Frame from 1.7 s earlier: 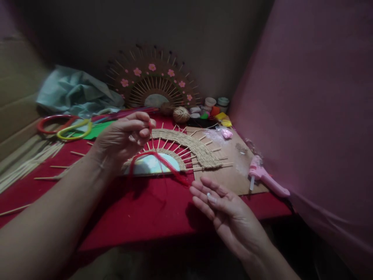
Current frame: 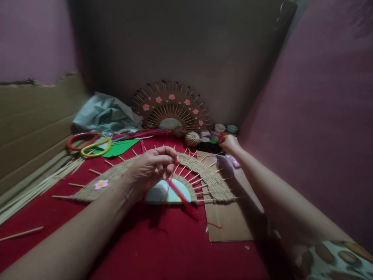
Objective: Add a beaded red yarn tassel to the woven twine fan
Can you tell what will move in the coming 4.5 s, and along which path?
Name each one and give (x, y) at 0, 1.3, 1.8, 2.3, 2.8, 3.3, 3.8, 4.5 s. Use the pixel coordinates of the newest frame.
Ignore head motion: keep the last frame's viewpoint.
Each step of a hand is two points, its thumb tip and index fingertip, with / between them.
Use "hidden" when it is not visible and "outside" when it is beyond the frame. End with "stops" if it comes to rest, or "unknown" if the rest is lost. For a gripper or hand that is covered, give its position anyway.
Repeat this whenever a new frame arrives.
thin red yarn strand: (171, 177) (173, 169) (179, 164) (183, 162) (188, 170) (173, 169) (160, 168) (159, 171)
left hand: (175, 161)/(175, 156) (176, 156)/(175, 148) (179, 157)/(179, 146) (181, 155)/(180, 148) (196, 167)/(197, 165) (176, 152)/(176, 154) (150, 140)/(150, 138) (150, 140)/(148, 140)

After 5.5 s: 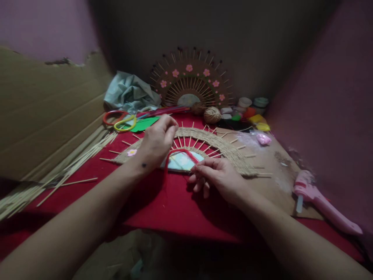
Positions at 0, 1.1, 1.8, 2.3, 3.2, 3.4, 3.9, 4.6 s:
red yarn bundle (tassel): (185, 152) (185, 152) (185, 152) (180, 151) (185, 147) (184, 150) (187, 154) (192, 156)
thin red yarn strand: (181, 149) (194, 161) (177, 147) (166, 138) (168, 139) (177, 144) (186, 154) (189, 153)
left hand: (177, 127)/(178, 129) (197, 165)/(194, 170) (176, 140)/(173, 142) (167, 131)/(164, 133) (170, 133)/(167, 134) (177, 139)/(174, 141) (184, 155)/(187, 158) (188, 155)/(186, 160)
right hand: (193, 168)/(193, 173) (196, 163)/(196, 172) (213, 151)/(212, 151) (187, 151)/(186, 154) (190, 149)/(189, 146) (188, 150)/(190, 145) (194, 152)/(194, 146) (192, 158)/(192, 151)

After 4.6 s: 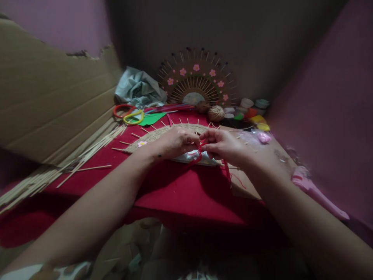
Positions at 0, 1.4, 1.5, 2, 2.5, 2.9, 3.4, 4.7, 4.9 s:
red yarn bundle (tassel): (201, 147) (212, 152) (214, 151) (207, 149) (211, 145) (213, 147) (220, 147) (232, 141) (232, 141)
thin red yarn strand: (198, 145) hidden hidden (205, 132) (208, 127) (211, 125) (216, 117) (215, 91) (214, 90)
left hand: (196, 147)/(194, 151) (210, 151)/(209, 154) (210, 148)/(210, 150) (209, 119)/(209, 119) (210, 112)/(210, 113) (215, 106)/(217, 107) (216, 95)/(220, 95) (217, 68)/(220, 70) (216, 66)/(217, 67)
right hand: (201, 149)/(201, 142) (208, 149)/(208, 147) (207, 141)/(207, 145) (219, 125)/(203, 132) (217, 133)/(217, 134) (200, 155)/(207, 153) (207, 145)/(204, 155) (229, 153)/(223, 165) (230, 152)/(223, 165)

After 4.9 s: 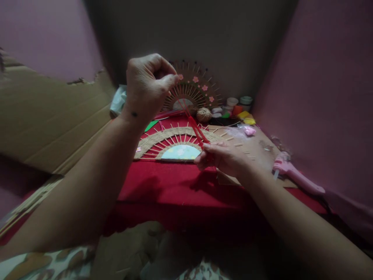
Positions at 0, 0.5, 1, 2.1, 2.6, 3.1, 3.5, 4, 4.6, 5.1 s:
red yarn bundle (tassel): (199, 135) (200, 132) (200, 133) (206, 158) (211, 163) (213, 169) stops
thin red yarn strand: (182, 96) (182, 92) (188, 91) (188, 118) (192, 129) (195, 142) (195, 148) (195, 148) (195, 149) (197, 141)
left hand: (179, 78)/(180, 79) (178, 73)/(180, 71) (182, 71)/(187, 70) (185, 107)/(183, 108) (186, 127)/(176, 127) (193, 135)/(182, 136) (197, 138)/(192, 141) (197, 143)/(192, 144) (196, 144)/(194, 147) (195, 136)/(197, 132)
right hand: (204, 145)/(202, 157) (208, 150)/(205, 151) (212, 153)/(207, 152) (197, 128)/(193, 133) (202, 133)/(199, 133) (203, 139)/(198, 139) (197, 138)/(198, 143) (198, 139)/(202, 144) (199, 143)/(206, 148) (202, 138)/(208, 143)

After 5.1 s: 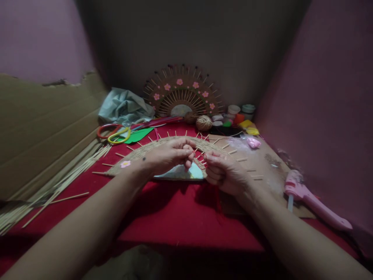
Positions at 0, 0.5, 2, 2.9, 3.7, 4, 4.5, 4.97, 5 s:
red yarn bundle (tassel): (218, 197) (217, 196) (215, 195) (211, 171) (212, 176) stops
thin red yarn strand: (198, 159) (199, 164) (200, 158) (200, 159) (201, 161) (202, 160) (203, 158) (207, 158) (207, 159)
left hand: (196, 153)/(198, 147) (201, 161)/(197, 155) (201, 158)/(202, 148) (197, 153)/(200, 141) (203, 163)/(206, 150) (202, 163)/(204, 151) (203, 161)/(204, 155) (209, 159)/(207, 157) (210, 159)/(208, 157)

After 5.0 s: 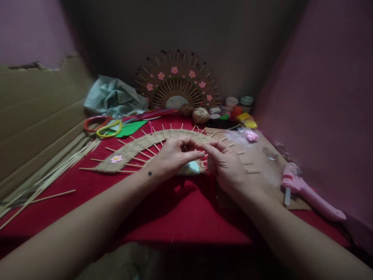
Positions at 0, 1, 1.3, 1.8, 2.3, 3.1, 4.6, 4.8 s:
red yarn bundle (tassel): (210, 172) (211, 159) (212, 156) (204, 162) (197, 163) (184, 165) (162, 168) (176, 183)
thin red yarn strand: (203, 152) (194, 138) (188, 134) (170, 132) (165, 135) (148, 135) (140, 139) (150, 144)
left hand: (206, 153)/(204, 151) (189, 135)/(186, 135) (165, 123)/(163, 121) (139, 106)/(134, 104) (129, 100)/(121, 102) (113, 106)/(102, 103) (110, 90)/(104, 93) (122, 100)/(114, 101)
right hand: (203, 143)/(207, 148) (203, 143)/(200, 137) (210, 138)/(198, 142) (203, 142)/(189, 149) (193, 159)/(193, 167) (195, 180)/(185, 182) (164, 174)/(165, 180) (179, 192)/(183, 200)

